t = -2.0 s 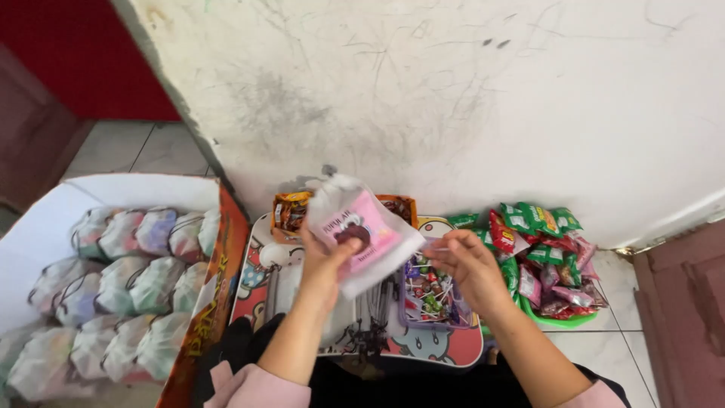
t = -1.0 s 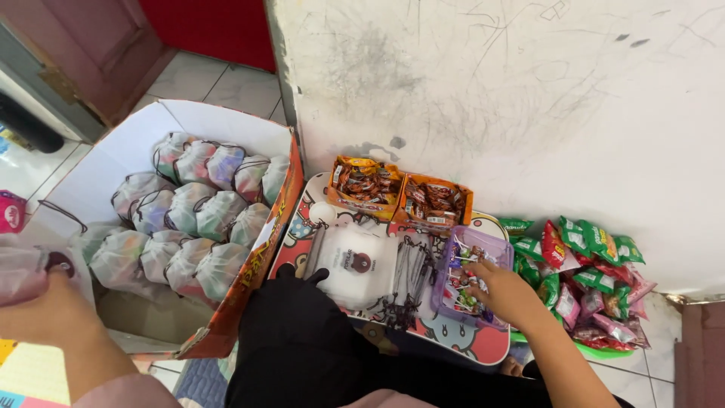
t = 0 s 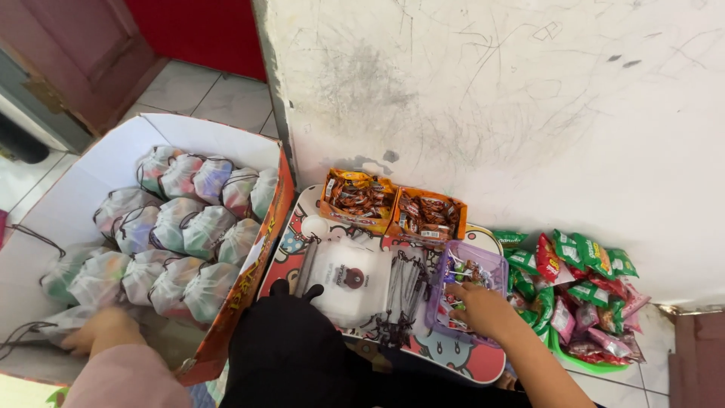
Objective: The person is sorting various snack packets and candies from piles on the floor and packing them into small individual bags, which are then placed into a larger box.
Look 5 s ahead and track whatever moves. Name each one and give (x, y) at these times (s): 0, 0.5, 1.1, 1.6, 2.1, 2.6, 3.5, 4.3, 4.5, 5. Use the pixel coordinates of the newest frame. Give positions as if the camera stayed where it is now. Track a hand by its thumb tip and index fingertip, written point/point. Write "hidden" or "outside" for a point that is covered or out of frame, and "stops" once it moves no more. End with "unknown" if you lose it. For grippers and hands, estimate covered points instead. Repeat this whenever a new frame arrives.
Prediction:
green Garuda Rosta packet: (613, 314) (613, 314) hidden hidden (553, 296) (494, 282) (475, 294) (460, 264) (458, 267) (457, 269)
left hand: (124, 343)/(97, 352) (131, 317)/(117, 303) (270, 193)/(221, 170) (439, 258)/(435, 238) (450, 268)/(452, 254) (465, 258)/(467, 272) (477, 284)/(460, 282) (434, 332)/(432, 331) (435, 333)/(433, 329) (444, 331)/(445, 316)
right hand: (452, 314)/(448, 289) (452, 313)/(447, 289) (565, 276)/(570, 263) (562, 309)/(573, 311) (557, 294)/(559, 299) (526, 277)/(524, 285) (464, 308)/(466, 272) (460, 267)/(484, 261) (461, 271)/(483, 267) (618, 238)/(622, 244)

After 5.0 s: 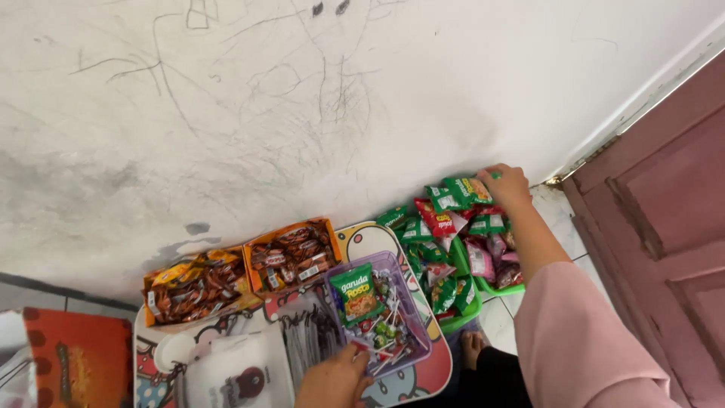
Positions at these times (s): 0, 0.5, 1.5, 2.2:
right hand: (477, 172)/(485, 172) (458, 192)/(463, 178) (457, 355)/(460, 326) (471, 326)/(475, 328)

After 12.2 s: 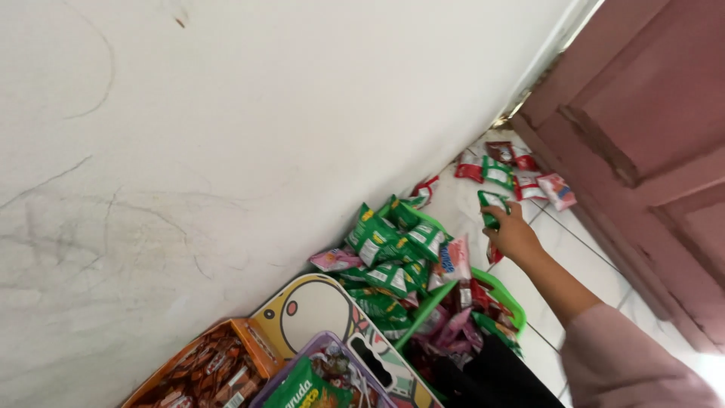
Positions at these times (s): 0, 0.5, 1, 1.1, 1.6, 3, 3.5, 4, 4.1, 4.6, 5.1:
green snack packet: (493, 209) (457, 315) stops
red and white snack packet: (469, 168) (469, 168) (469, 168) (469, 168) (469, 168) (469, 182) (461, 202) (478, 209) (465, 235) (302, 312) (302, 312)
green snack packet: (497, 172) (497, 172) (497, 172) (497, 172) (497, 172) (505, 187) (500, 210) (500, 214) (478, 209) (356, 262) (356, 262)
right hand: (486, 232)/(483, 213) (452, 351)/(440, 318) outside outside outside/(479, 379) (479, 194)/(471, 186) (475, 218)/(449, 203) (496, 225)/(463, 205) (488, 243)/(453, 242) (397, 234)/(372, 232) (427, 208)/(421, 188)

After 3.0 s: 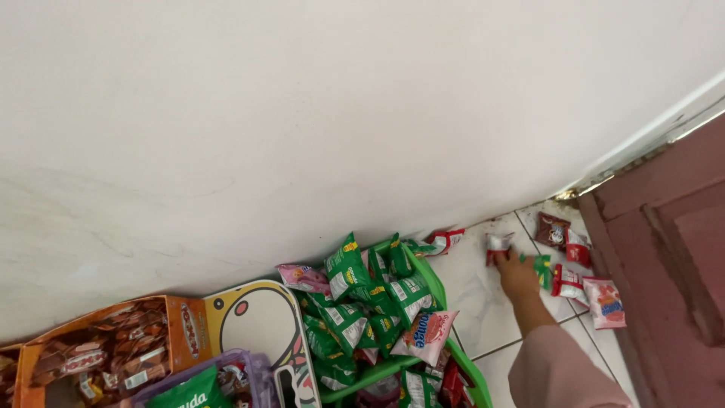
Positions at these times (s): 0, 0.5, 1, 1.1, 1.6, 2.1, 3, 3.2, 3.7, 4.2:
red and white snack packet: (498, 248) (476, 267) (474, 288) (436, 315) (233, 318) stops
green snack packet: (538, 270) (519, 293) (501, 303) (467, 289) (316, 287) stops
red and white snack packet: (444, 240) (444, 240) (444, 240) (444, 240) (444, 240) (438, 247) (212, 289) stops
green snack packet: (419, 247) (419, 247) (419, 247) (419, 247) (419, 247) (419, 247) (419, 247) (419, 246) (341, 265) (280, 316)
right hand: (504, 266)/(499, 253) (484, 291)/(463, 263) (487, 316)/(457, 276) (457, 336)/(407, 319) (357, 280)/(328, 269) (434, 258)/(437, 235) (431, 231)/(428, 228) (416, 253)/(418, 242) (364, 288)/(342, 271) (520, 243)/(528, 229)

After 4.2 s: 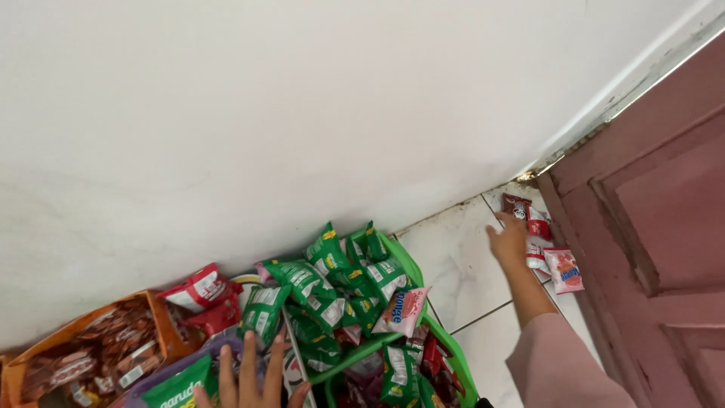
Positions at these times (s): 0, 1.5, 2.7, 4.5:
red and white snack packet: (537, 256) (284, 289) (214, 319) (214, 319)
brown snack packet: (515, 207) (515, 207) (515, 207) (472, 235)
small red snack packet: (539, 226) (539, 226) (539, 226) (465, 253)
left hand: (313, 382)/(280, 336) (312, 371)/(271, 326) (325, 352)/(293, 300) unknown
right hand: (489, 226)/(495, 212) (297, 316)/(281, 270) (401, 233)/(400, 205) (456, 251)/(461, 238)

